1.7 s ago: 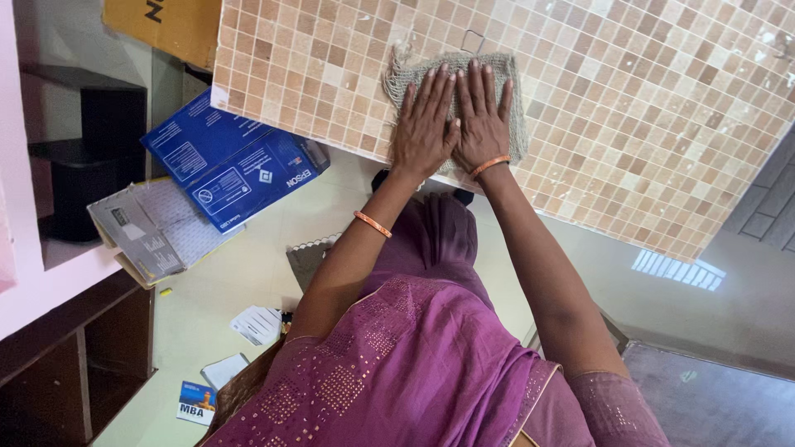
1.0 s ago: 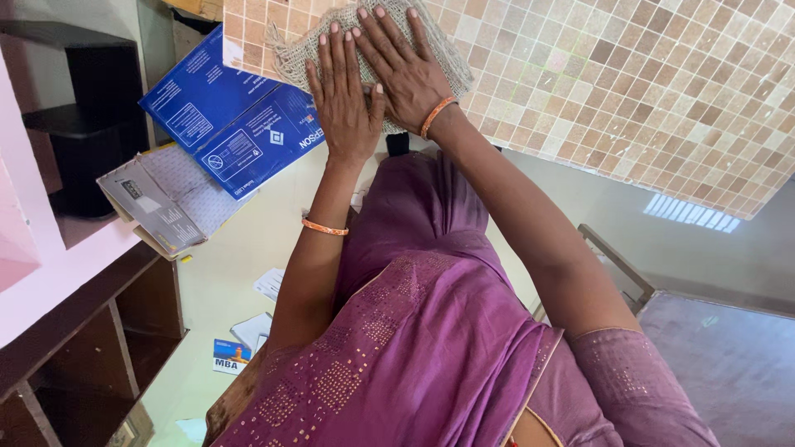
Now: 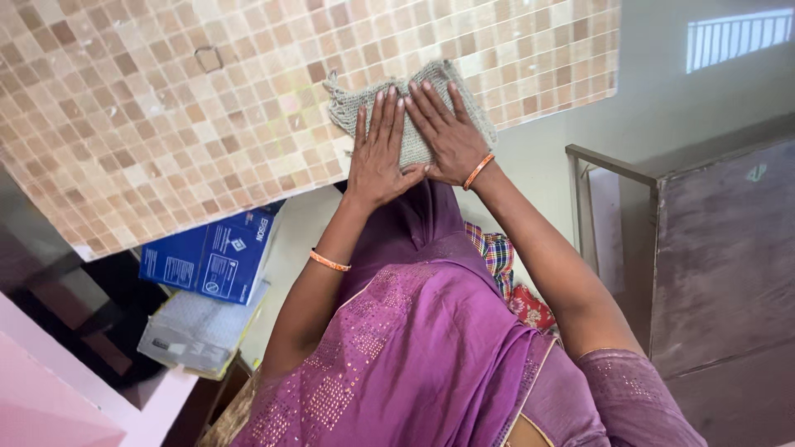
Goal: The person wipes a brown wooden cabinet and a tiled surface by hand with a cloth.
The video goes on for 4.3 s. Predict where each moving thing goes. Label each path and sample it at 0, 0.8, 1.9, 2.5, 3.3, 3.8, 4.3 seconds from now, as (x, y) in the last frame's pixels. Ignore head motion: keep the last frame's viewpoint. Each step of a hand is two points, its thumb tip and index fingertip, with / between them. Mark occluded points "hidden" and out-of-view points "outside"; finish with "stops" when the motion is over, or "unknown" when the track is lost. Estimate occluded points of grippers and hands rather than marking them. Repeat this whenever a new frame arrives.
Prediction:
beige burlap cloth: (412, 115) (562, 77) outside outside outside outside outside
left hand: (429, 165)/(397, 98) (547, 130)/(567, 60) outside outside outside outside outside
right hand: (404, 168)/(408, 95) (551, 109)/(554, 63) outside outside outside outside outside

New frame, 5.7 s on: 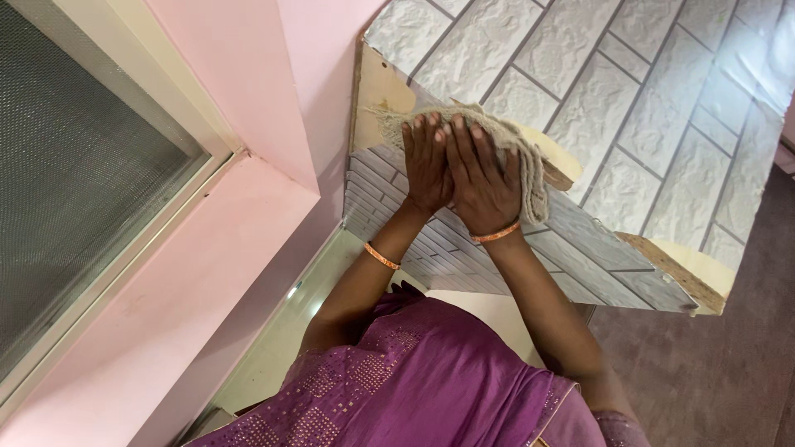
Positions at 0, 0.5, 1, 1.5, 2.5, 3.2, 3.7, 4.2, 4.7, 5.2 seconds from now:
beige burlap cloth: (470, 151) (406, 139) (392, 182) (448, 247) (431, 165) (483, 262) (540, 278) (579, 265) (598, 242) (573, 215)
left hand: (450, 160)/(436, 128) (405, 141)/(361, 122) (398, 194)/(368, 182) (449, 263)/(431, 238) (448, 167)/(413, 146) (478, 294)/(492, 268) (517, 296)/(552, 294) (562, 286)/(593, 274) (590, 282)/(627, 259) (579, 260)/(609, 228)
right hand: (456, 161)/(450, 128) (378, 157)/(358, 122) (378, 202)/(366, 182) (437, 261)/(426, 242) (421, 195)/(422, 158) (481, 296)/(489, 274) (536, 300)/(560, 292) (560, 290)/(590, 277) (575, 277)/(602, 260) (547, 255)/(565, 230)

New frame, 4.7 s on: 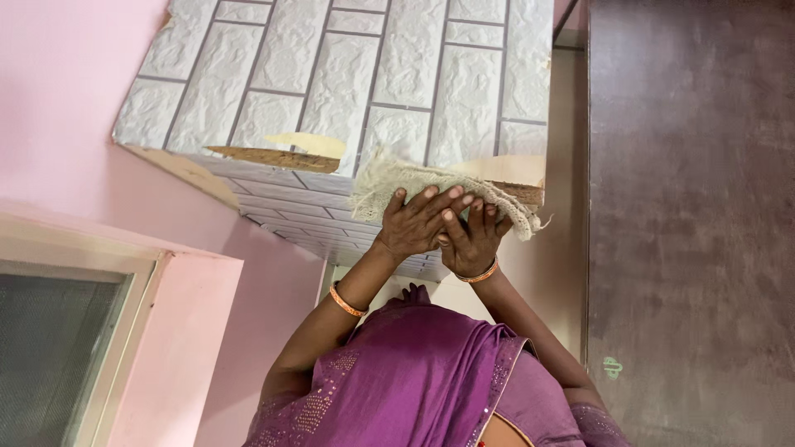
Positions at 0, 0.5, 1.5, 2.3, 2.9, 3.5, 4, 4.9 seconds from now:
beige burlap cloth: (441, 194) (398, 183) (397, 127) (461, 74) (461, 66) (462, 60) (466, 64) outside
left hand: (459, 232)/(469, 197) (424, 221)/(423, 181) (409, 110)/(417, 56) (467, 58)/(464, 20) (464, 52)/(463, 9) (461, 49)/(461, 4) (467, 53)/(452, 11) outside
right hand: (444, 234)/(448, 209) (405, 227)/(403, 199) (390, 119)/(398, 65) (470, 73)/(469, 25) (468, 76)/(474, 28) (471, 75)/(475, 23) (485, 74)/(472, 27) outside

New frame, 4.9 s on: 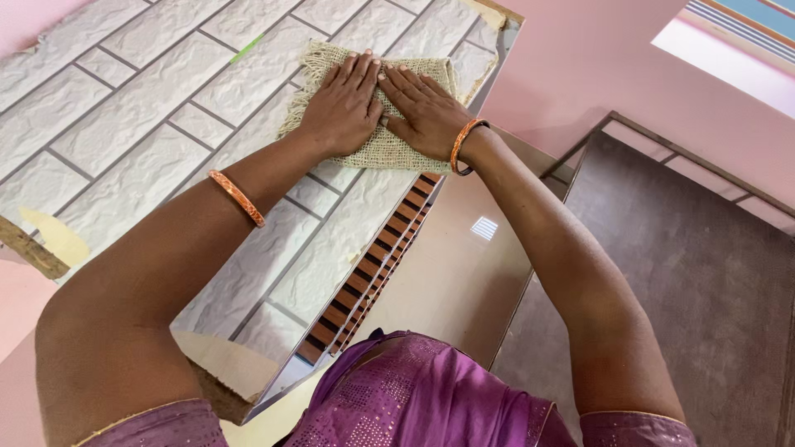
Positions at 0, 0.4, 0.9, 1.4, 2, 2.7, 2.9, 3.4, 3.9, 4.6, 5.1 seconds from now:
beige burlap cloth: (376, 108) (411, 52) (422, 20) (373, 90) (294, 239) (219, 229) (184, 207) (116, 160) (107, 101) outside outside
left hand: (381, 98)/(373, 58) (411, 39)/(397, 6) (417, 13)/outside (374, 89)/(334, 65) (303, 246)/(239, 241) (224, 232)/(155, 224) (171, 206)/(114, 197) (100, 157)/(43, 147) (96, 96)/(42, 80) outside outside
right hand: (385, 121)/(383, 75) (422, 58)/(412, 18) (434, 11)/outside (386, 91)/(347, 62) (317, 238)/(252, 226) (241, 224)/(174, 211) (203, 199)/(141, 186) (122, 153)/(65, 137) (119, 92)/(67, 70) outside outside

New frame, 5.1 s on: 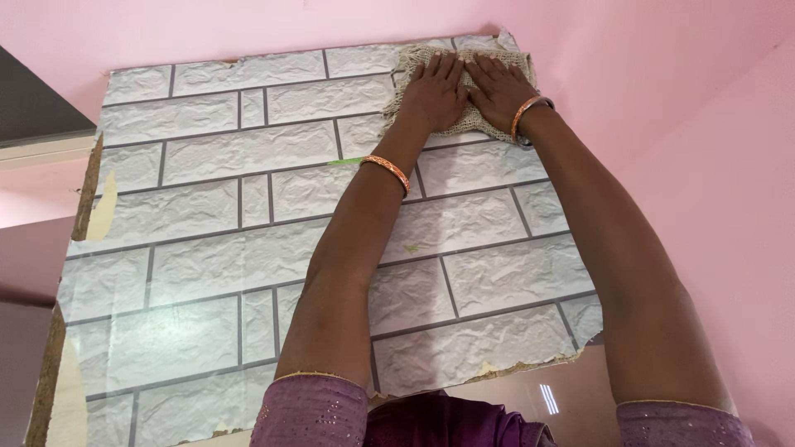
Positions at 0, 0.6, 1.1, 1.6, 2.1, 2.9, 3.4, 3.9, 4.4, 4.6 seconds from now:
beige burlap cloth: (463, 93) (438, 120) (305, 144) (200, 191) (259, 218) (475, 192) (531, 192) (461, 210) (287, 257) (236, 286)
left hand: (464, 87)/(458, 58) (437, 118)/(430, 84) (300, 142)/(288, 107) (196, 191)/(178, 154) (260, 218)/(236, 178) (477, 191)/(465, 148) (537, 192)/(527, 150) (457, 214)/(447, 169) (282, 261)/(263, 216) (232, 290)/(209, 243)
right hand: (472, 90)/(470, 62) (446, 124)/(443, 88) (308, 148)/(299, 111) (208, 195)/(189, 157) (269, 228)/(251, 185) (488, 201)/(479, 160) (549, 201)/(544, 158) (469, 224)/(460, 177) (296, 271)/(277, 223) (245, 300)/(224, 251)

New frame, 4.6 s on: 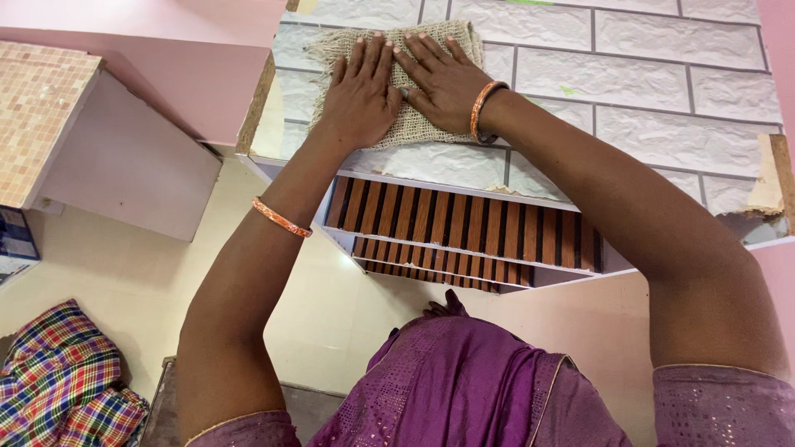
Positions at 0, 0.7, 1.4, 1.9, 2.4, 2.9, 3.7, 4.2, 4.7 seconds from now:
beige burlap cloth: (397, 84) (444, 135) (634, 128) (654, 130) (525, 151) (448, 215) (417, 215) (413, 220) (376, 194)
left hand: (394, 86)/(386, 42) (440, 136)/(438, 89) (634, 124)/(641, 78) (646, 164)/(648, 93) (489, 205)/(513, 130) (440, 266)/(444, 213) (427, 230)/(420, 197) (431, 229)/(415, 209) (394, 192)/(375, 175)
right hand: (406, 93)/(398, 49) (449, 152)/(447, 109) (644, 141)/(654, 94) (654, 164)/(666, 102) (514, 219)/(523, 136) (472, 261)/(453, 215) (436, 241)/(433, 203) (432, 231)/(420, 213) (388, 203)/(378, 180)

